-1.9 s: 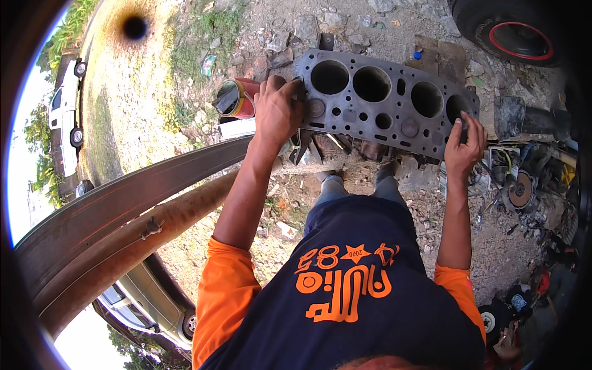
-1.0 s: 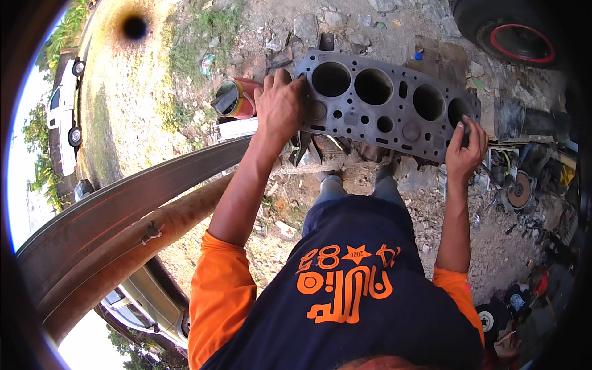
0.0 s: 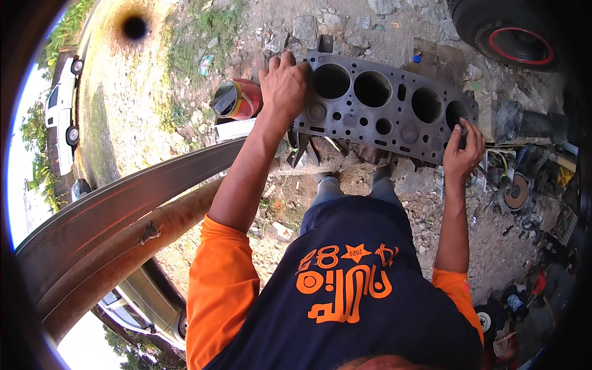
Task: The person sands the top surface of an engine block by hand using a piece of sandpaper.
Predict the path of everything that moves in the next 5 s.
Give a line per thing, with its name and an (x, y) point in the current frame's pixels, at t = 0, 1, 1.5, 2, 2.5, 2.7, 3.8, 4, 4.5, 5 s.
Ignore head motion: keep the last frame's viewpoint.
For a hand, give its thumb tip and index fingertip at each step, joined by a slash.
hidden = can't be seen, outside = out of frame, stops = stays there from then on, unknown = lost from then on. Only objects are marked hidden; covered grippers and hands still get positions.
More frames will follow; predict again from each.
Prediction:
small dark piece of sandpaper: (306, 69) (300, 67) (300, 85) (303, 75) (303, 77) (302, 79) (302, 64) (302, 67) (302, 75) (301, 64)
right hand: (459, 126)/(463, 119) (491, 138)/(485, 128) (491, 130)/(475, 122) (490, 126)/(473, 117) (488, 125)/(474, 119) stops

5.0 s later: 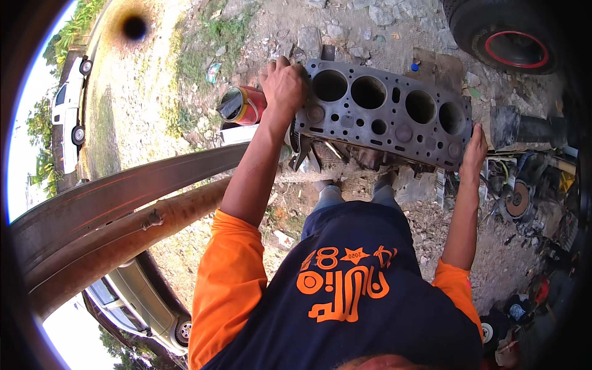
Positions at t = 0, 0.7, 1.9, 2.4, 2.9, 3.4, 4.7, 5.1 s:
small dark piece of sandpaper: (302, 71) (306, 80) (307, 77) (309, 71) (312, 65) (314, 66) (317, 68) (319, 66)
left hand: (303, 78)/(301, 75) (304, 85)/(303, 82) (305, 82)/(302, 80) (309, 79)/(308, 75) (311, 72)/(311, 69) (312, 72)/(313, 68) (312, 73)/(319, 68) (313, 74)/(318, 68)

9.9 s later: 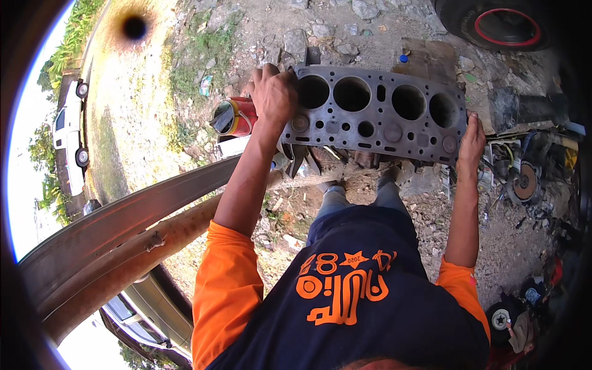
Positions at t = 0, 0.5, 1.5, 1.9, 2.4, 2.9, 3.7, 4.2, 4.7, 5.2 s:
small dark piece of sandpaper: (291, 77) (288, 82) (291, 70) (290, 72) (289, 76) (293, 79) (299, 80) (300, 71) (302, 66) (297, 66)
left hand: (290, 79)/(292, 74) (291, 83)/(290, 81) (295, 76)/(292, 74) (293, 78)/(291, 75) (293, 83)/(293, 77) (297, 87)/(298, 83) (301, 92)/(303, 86) (300, 83)/(304, 75) (302, 78)/(303, 73) (295, 78)/(299, 71)

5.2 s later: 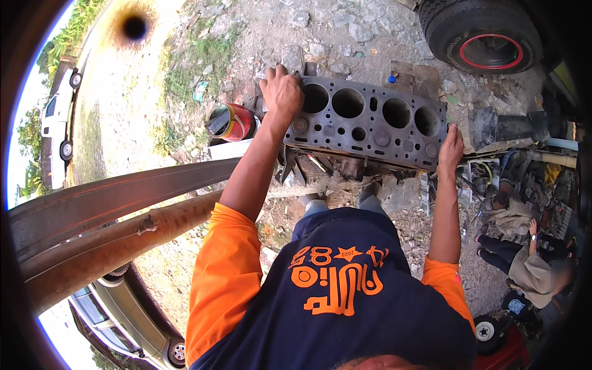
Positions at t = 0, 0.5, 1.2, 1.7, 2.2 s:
small dark piece of sandpaper: (297, 78) (292, 79) (308, 84) (301, 81) (298, 85)

